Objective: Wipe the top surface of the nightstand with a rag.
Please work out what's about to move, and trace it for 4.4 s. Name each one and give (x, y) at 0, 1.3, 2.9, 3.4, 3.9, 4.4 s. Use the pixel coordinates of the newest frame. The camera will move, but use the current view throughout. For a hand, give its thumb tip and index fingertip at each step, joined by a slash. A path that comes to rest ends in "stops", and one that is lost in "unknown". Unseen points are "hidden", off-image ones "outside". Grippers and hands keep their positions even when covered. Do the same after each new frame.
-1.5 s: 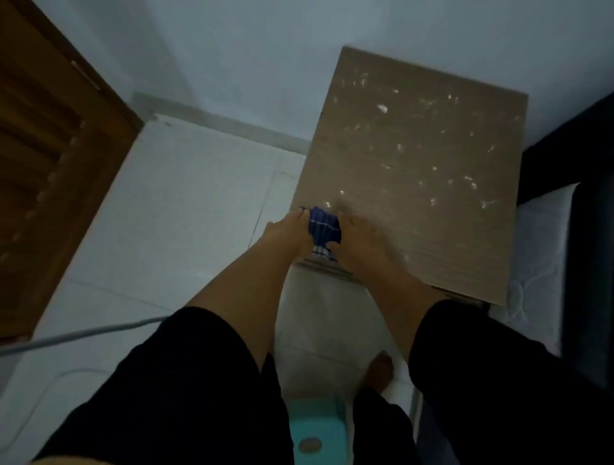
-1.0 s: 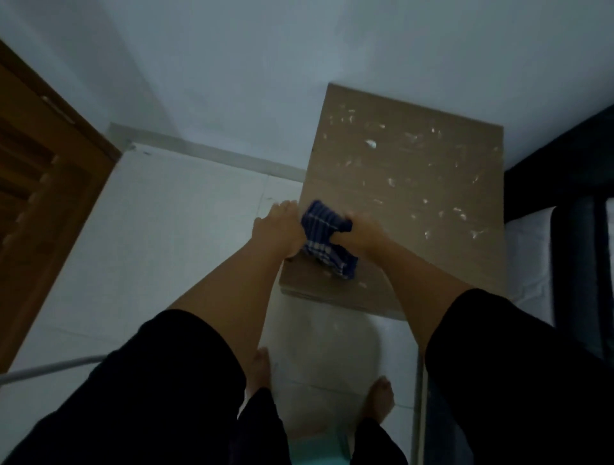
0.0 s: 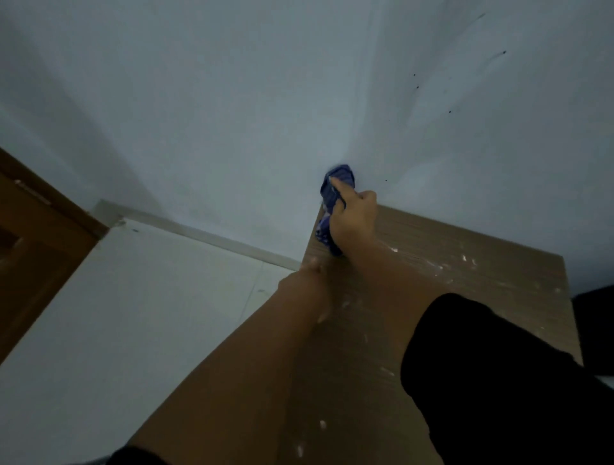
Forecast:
blue plaid rag: (335, 199) (508, 250) (313, 246) (340, 253) (433, 277) (537, 313)
left hand: (312, 303)/(312, 262) (465, 339)/(477, 294) (313, 352)/(320, 305) (304, 357)/(311, 301) (389, 379)/(398, 325) (484, 405)/(485, 357)
right hand: (342, 197)/(335, 177) (494, 258)/(498, 235) (295, 268)/(299, 239) (323, 269)/(325, 245) (414, 286)/(417, 261) (509, 346)/(509, 329)

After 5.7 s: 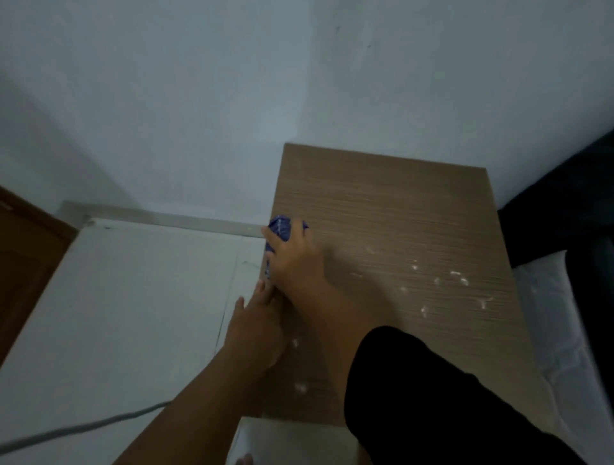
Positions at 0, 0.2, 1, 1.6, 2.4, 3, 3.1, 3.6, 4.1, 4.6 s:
blue plaid rag: (282, 232) (282, 235) (338, 239) (450, 252) (489, 282) (270, 284) (268, 283) (298, 290) (417, 299) (531, 333)
left hand: (287, 319)/(286, 277) (285, 319)/(286, 277) (335, 329)/(332, 284) (400, 334)/(394, 295) (361, 330)/(348, 286) (260, 389)/(259, 333) (258, 389)/(259, 332) (283, 388)/(276, 337) (381, 414)/(388, 359) (404, 399)/(390, 356)
right hand: (269, 242)/(268, 227) (267, 253)/(269, 230) (325, 252)/(326, 228) (438, 264)/(440, 241) (484, 270)/(488, 247) (257, 301)/(263, 273) (246, 309)/(260, 272) (290, 307)/(291, 279) (408, 313)/(411, 284) (520, 339)/(526, 315)

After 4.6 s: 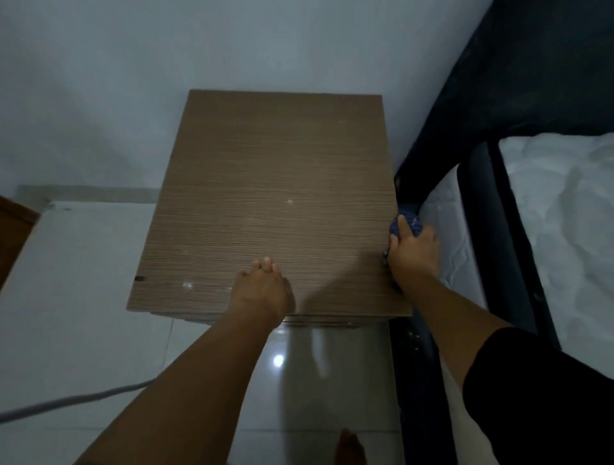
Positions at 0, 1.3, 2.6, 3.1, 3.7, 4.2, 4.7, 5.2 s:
blue plaid rag: (405, 227) (161, 253) (352, 247) (416, 268) (422, 266) (420, 252) (423, 310) (403, 322)
left hand: (276, 284)/(273, 255) (128, 326)/(128, 274) (285, 307)/(301, 264) (297, 307)/(302, 264) (348, 264)/(361, 241) (378, 235)/(381, 225) (357, 280)/(362, 261) (305, 314)/(323, 288)
right hand: (393, 232)/(403, 214) (141, 278)/(158, 267) (334, 269)/(341, 246) (399, 279)/(394, 271) (426, 232)/(427, 232) (407, 230)/(403, 222) (406, 286)/(405, 270) (407, 308)/(421, 294)

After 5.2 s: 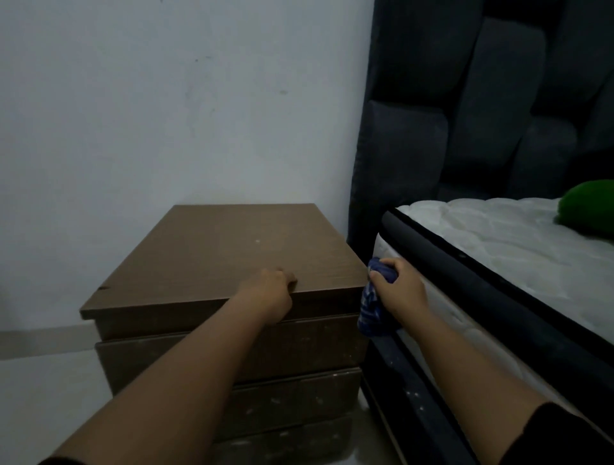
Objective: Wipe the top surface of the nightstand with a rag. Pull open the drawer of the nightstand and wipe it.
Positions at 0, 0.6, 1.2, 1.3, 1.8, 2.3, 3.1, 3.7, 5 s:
blue plaid rag: (375, 295) (331, 300) (204, 316) (170, 318) (68, 336) (209, 402) (238, 426) (111, 400) (310, 372)
wooden nightstand drawer: (248, 357) (248, 357) (248, 357) (248, 357) (248, 357) (263, 356) (269, 386) (262, 391) (249, 399)
left hand: (283, 291)/(295, 275) (132, 307)/(157, 282) (98, 324)/(126, 290) (79, 328)/(114, 292) (16, 358)/(59, 310) (101, 371)/(121, 325) (104, 388)/(110, 369) (44, 415)/(47, 340) (220, 364)/(243, 337)
right hand: (371, 270)/(378, 262) (332, 286)/(349, 284) (199, 305)/(218, 296) (157, 315)/(176, 297) (52, 339)/(70, 309) (172, 378)/(190, 322) (191, 416)/(202, 351) (59, 379)/(61, 345) (282, 357)/(270, 348)

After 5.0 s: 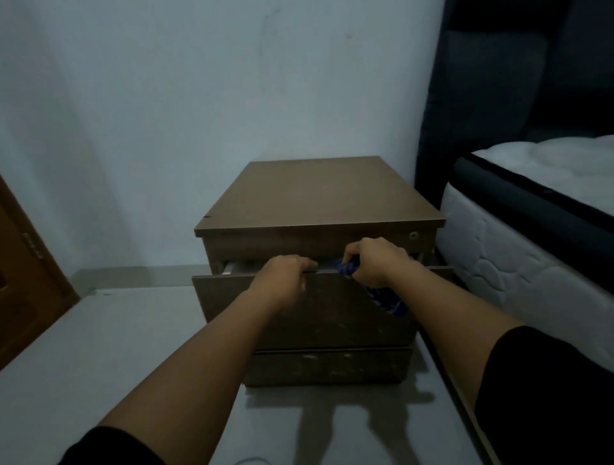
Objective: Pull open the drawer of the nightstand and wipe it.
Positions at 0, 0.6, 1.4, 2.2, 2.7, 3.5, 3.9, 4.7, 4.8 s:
blue plaid rag: (376, 287) (441, 267) (398, 339) (391, 329) (282, 271) (238, 256) (261, 263) (317, 263) (327, 263)
wooden nightstand drawer: (321, 312) (324, 306) (324, 309) (323, 278) stops
left hand: (300, 273)/(317, 257) (341, 273)/(355, 260) (300, 302)/(293, 266) (295, 288)/(293, 252) (232, 281)/(218, 249) (184, 264)/(208, 265) (192, 266)/(214, 264) (259, 288)/(259, 249) (266, 286)/(267, 248)
right hand: (351, 272)/(340, 266) (444, 271)/(436, 258) (377, 304)/(368, 269) (365, 299)/(357, 249) (275, 286)/(254, 255) (212, 285)/(198, 274) (239, 288)/(221, 277) (295, 282)/(274, 273) (308, 281)/(285, 272)

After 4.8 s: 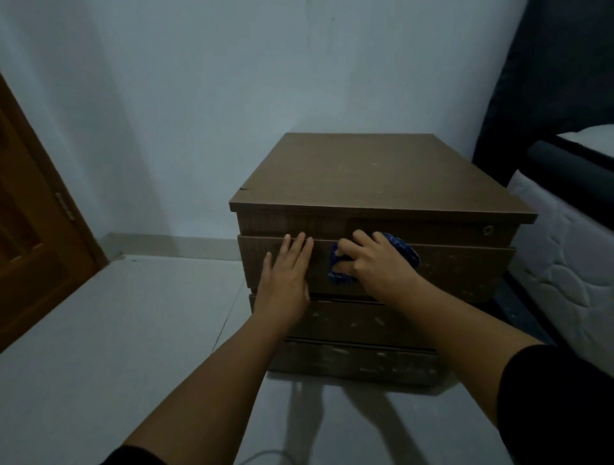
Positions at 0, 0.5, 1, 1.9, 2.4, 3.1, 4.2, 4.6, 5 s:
blue plaid rag: (378, 254) (447, 258) (514, 271) (505, 307) (350, 256) (297, 276) (402, 284) (474, 291) (527, 295)
left hand: (304, 274)/(308, 231) (347, 276)/(359, 230) (373, 277)/(388, 231) (365, 273)/(381, 229) (256, 266)/(269, 222) (248, 257)/(257, 231) (323, 265)/(347, 225) (381, 267)/(415, 231) (396, 271)/(418, 247)
right hand: (353, 274)/(327, 260) (439, 294)/(411, 274) (503, 308)/(478, 286) (501, 288)/(478, 263) (350, 290)/(333, 254) (281, 306)/(266, 293) (390, 319)/(365, 304) (460, 327)/(439, 312) (501, 328)/(484, 314)

